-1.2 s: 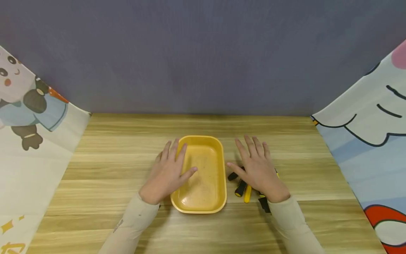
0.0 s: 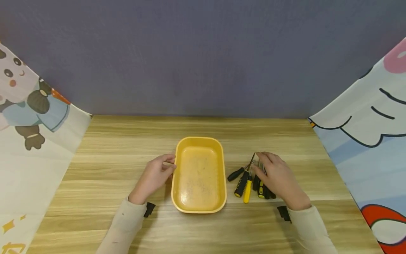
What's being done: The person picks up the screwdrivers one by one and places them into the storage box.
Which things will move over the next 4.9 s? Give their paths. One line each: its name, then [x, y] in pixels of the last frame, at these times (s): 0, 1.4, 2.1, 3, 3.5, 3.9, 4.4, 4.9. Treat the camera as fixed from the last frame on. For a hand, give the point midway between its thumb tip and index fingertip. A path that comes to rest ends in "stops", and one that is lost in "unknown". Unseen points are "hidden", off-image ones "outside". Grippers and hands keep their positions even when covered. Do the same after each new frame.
yellow-handled screwdriver: hidden [277, 181] [278, 181] [254, 163] [217, 157] [194, 163] [183, 171] [191, 173]
right hand: [258, 162] [279, 178] [280, 179] [258, 160] [219, 155] [195, 162] [185, 171] [190, 168]

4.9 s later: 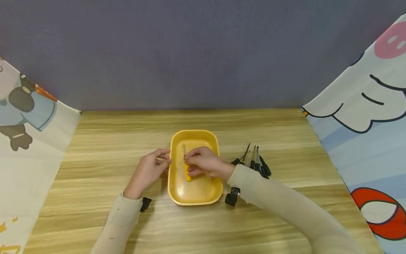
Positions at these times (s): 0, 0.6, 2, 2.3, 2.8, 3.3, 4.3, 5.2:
small black screwdriver: [265, 167] [265, 167] [265, 167] [265, 167] [264, 163] [265, 165] [231, 153] [184, 159]
right hand: [186, 162] [215, 159] [268, 162] [267, 163] [267, 164] [268, 163] [232, 149] [183, 155]

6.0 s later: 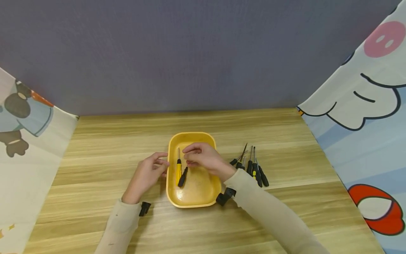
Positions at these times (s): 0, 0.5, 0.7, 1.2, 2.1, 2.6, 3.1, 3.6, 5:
small black screwdriver: [263, 177] [263, 177] [263, 177] [263, 177] [263, 177] [264, 179] [261, 175] [238, 161] [175, 169]
right hand: [185, 156] [208, 153] [220, 152] [248, 155] [265, 169] [264, 172] [261, 168] [238, 154] [177, 158]

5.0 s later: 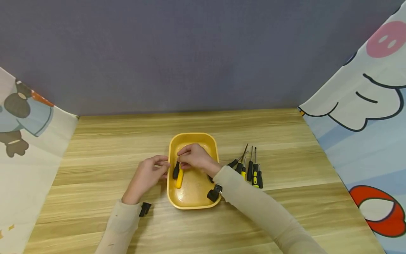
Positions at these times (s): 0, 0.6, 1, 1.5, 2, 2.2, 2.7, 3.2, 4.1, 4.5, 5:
slim black screwdriver: [260, 180] [260, 180] [260, 180] [260, 180] [260, 180] [260, 180] [261, 181] [261, 180] [260, 176] [242, 163] [211, 153]
right hand: [177, 158] [186, 154] [213, 154] [249, 158] [265, 167] [266, 171] [264, 176] [265, 176] [261, 170] [243, 157] [210, 146]

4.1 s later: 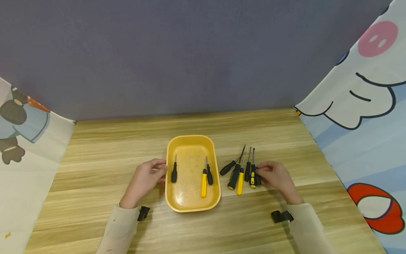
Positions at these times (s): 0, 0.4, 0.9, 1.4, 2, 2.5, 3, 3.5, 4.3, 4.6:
slim black screwdriver: [258, 176] [239, 164] [209, 155] [184, 154] [179, 166] stops
right hand: [259, 170] [240, 158] [208, 148] [182, 149] [178, 158] [180, 157] [191, 150] [221, 153] [257, 166] [258, 168]

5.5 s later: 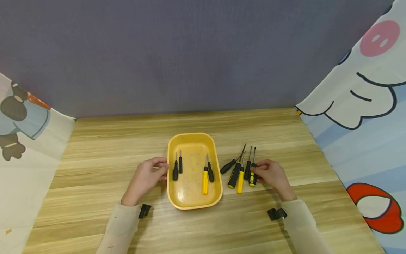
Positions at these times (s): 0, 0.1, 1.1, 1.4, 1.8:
black screwdriver with yellow spots: [253, 173] [253, 173] [237, 160] [218, 155] [196, 155]
right hand: [256, 168] [256, 168] [238, 154] [219, 149] [193, 150]

